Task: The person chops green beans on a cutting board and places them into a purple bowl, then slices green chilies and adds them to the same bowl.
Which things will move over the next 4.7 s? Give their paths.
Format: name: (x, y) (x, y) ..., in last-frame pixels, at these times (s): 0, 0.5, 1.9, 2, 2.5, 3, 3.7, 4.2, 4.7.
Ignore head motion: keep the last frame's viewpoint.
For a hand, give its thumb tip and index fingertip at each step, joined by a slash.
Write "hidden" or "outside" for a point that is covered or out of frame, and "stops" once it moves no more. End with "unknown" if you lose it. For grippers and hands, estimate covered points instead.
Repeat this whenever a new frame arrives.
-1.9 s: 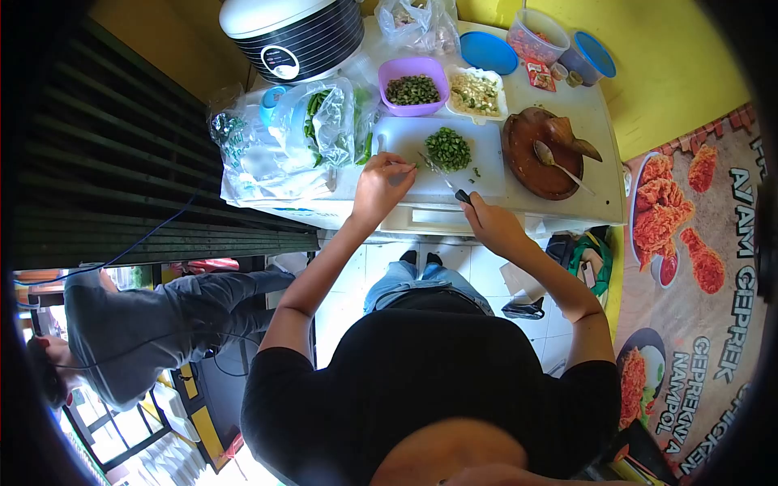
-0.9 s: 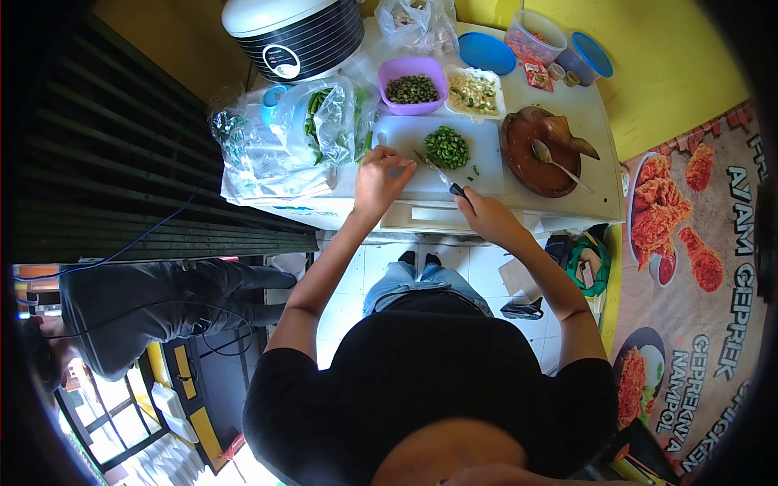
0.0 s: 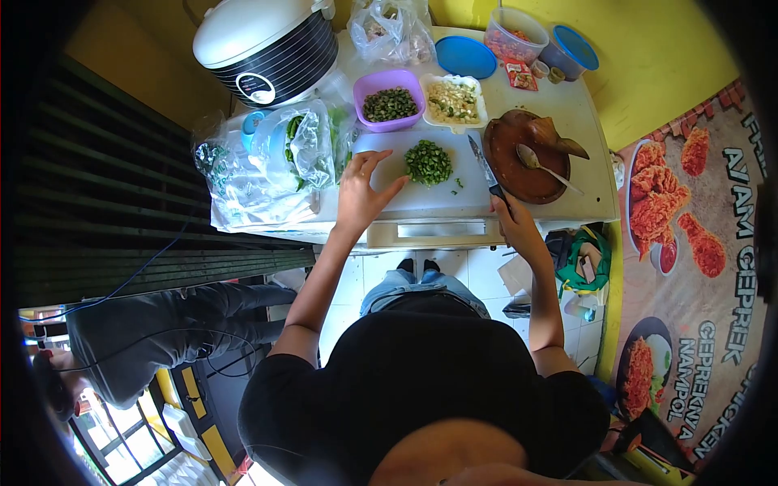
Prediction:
black-handled knife: (489, 176) (470, 173) (431, 193) (431, 192) (426, 194) (430, 197) (429, 196) (421, 190) (432, 197)
green chili: (346, 164) (345, 164) (402, 178) stops
left hand: (401, 179)/(389, 153) (347, 168)/(339, 159) (403, 182)/(399, 181) (403, 181)/(399, 180) (402, 189)/(400, 183) (400, 190)/(397, 184) (401, 187)/(396, 184) stops
right hand: (495, 200)/(492, 213) (478, 197)/(476, 211) (443, 214)/(452, 214) (443, 214)/(452, 213) (437, 218)/(448, 214) (442, 220)/(451, 218) (441, 219)/(450, 215) (435, 214)/(443, 208) (443, 222)/(450, 212)

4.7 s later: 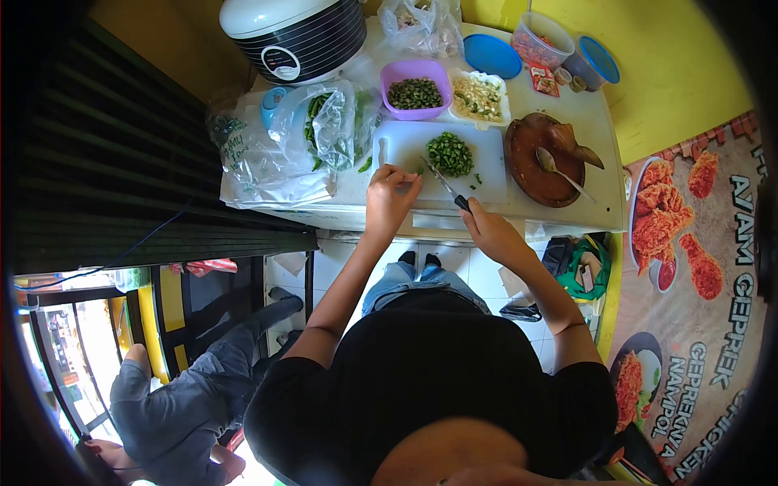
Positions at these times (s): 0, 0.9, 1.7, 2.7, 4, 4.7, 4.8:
black-handled knife: (451, 190) (441, 190) (449, 193) (447, 193) (449, 193) (428, 239) (428, 242)
left hand: (418, 180)/(413, 177) (416, 180)/(412, 176) (417, 181)/(412, 170) (416, 179)/(413, 172) (366, 171)/(359, 158) (367, 174)/(357, 171) (368, 175)/(359, 173)
right hand: (460, 215)/(467, 207) (452, 211)/(459, 207) (460, 217)/(469, 214) (457, 216)/(464, 214) (462, 214)/(468, 221) (444, 253)/(451, 252) (444, 256)/(449, 254)

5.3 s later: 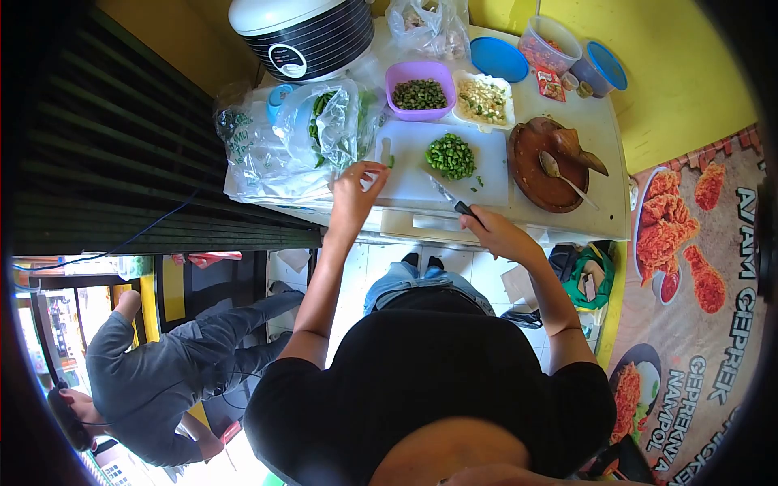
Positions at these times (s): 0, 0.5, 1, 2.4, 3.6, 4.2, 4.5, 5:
green chili: (390, 163) (427, 163) (430, 164) (426, 158) stops
left hand: (387, 174)/(381, 170) (418, 177)/(417, 168) (423, 175)/(420, 162) (420, 175)/(418, 167) stops
right hand: (461, 218)/(467, 228) (463, 210)/(467, 220) (466, 212)/(468, 221) (457, 204)/(464, 200) (452, 220)/(461, 214) (451, 209)/(460, 214) (452, 211)/(462, 214) (457, 204)/(466, 211)

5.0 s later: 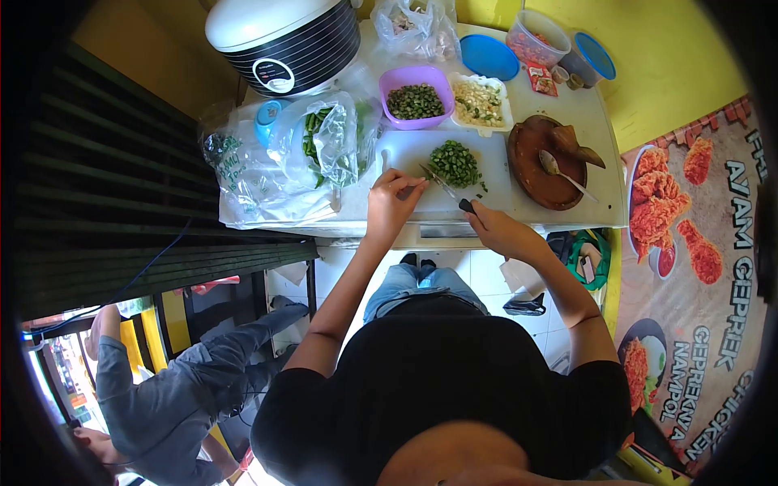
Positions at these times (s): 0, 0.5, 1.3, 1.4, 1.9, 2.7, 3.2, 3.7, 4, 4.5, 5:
right hand: (467, 215)/(474, 219) (460, 213)/(466, 215) (464, 224)/(471, 220) (461, 222)/(469, 218) (461, 224)/(470, 222) (460, 221)/(466, 216) (467, 234)/(472, 220) (464, 229)/(471, 226) stops

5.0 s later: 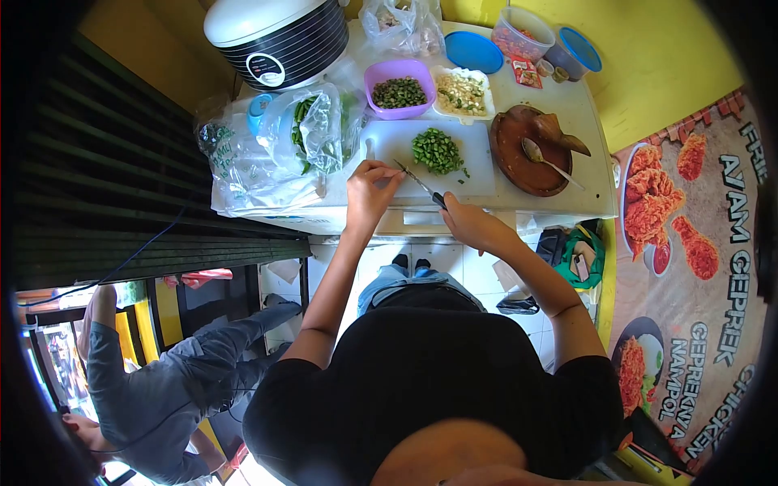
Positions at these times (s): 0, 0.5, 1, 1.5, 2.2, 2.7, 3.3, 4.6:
black-handled knife: (429, 190) (423, 188) (450, 187) (481, 169) (496, 159) (497, 152) (485, 149) (470, 124)
pile of sliced green chilies: (435, 151) (435, 151) (435, 151) (435, 151) (444, 156) (444, 154) (437, 157) (399, 92)
left hand: (400, 176)/(396, 169) (400, 176)/(396, 169) (402, 159)/(398, 153) (401, 161)/(389, 148) (452, 174)/(458, 138) (453, 168)/(451, 148) (450, 160)/(442, 154) (413, 46)/(415, 68)
right hand: (442, 212)/(451, 211) (436, 211)/(445, 210) (460, 214)/(462, 216) (484, 197)/(482, 206) (500, 182)/(488, 188) (499, 174)/(488, 177) (489, 169)/(479, 175) (476, 145)/(469, 150)

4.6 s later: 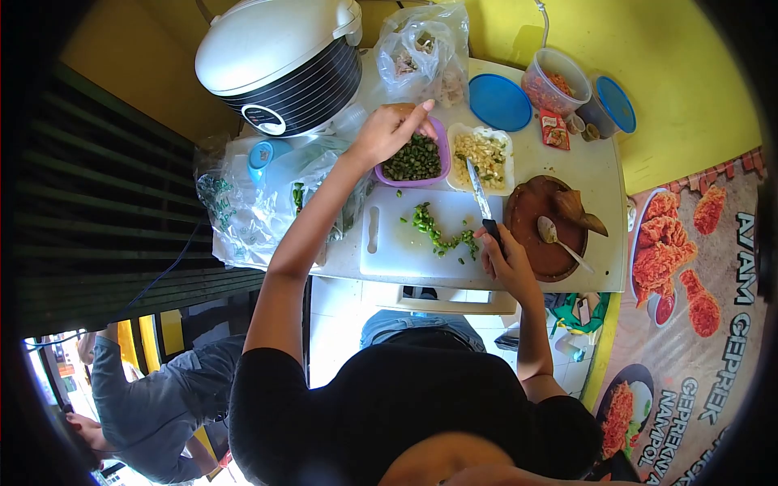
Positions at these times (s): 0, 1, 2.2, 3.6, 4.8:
black-handled knife: (484, 208) (510, 245) (512, 260) (508, 251) (493, 215)
small handful of sliced green chilies: (447, 237) (447, 237) (457, 245) (455, 237) (419, 131)
left hand: (430, 109)/(430, 133) (456, 244)/(457, 221) (477, 258)/(477, 253) (465, 250)/(453, 241) (436, 127)/(427, 136)
right hand: (486, 236)/(479, 236) (509, 273)/(498, 271) (511, 287)/(500, 285) (507, 277)/(498, 276) (493, 242)/(484, 242)

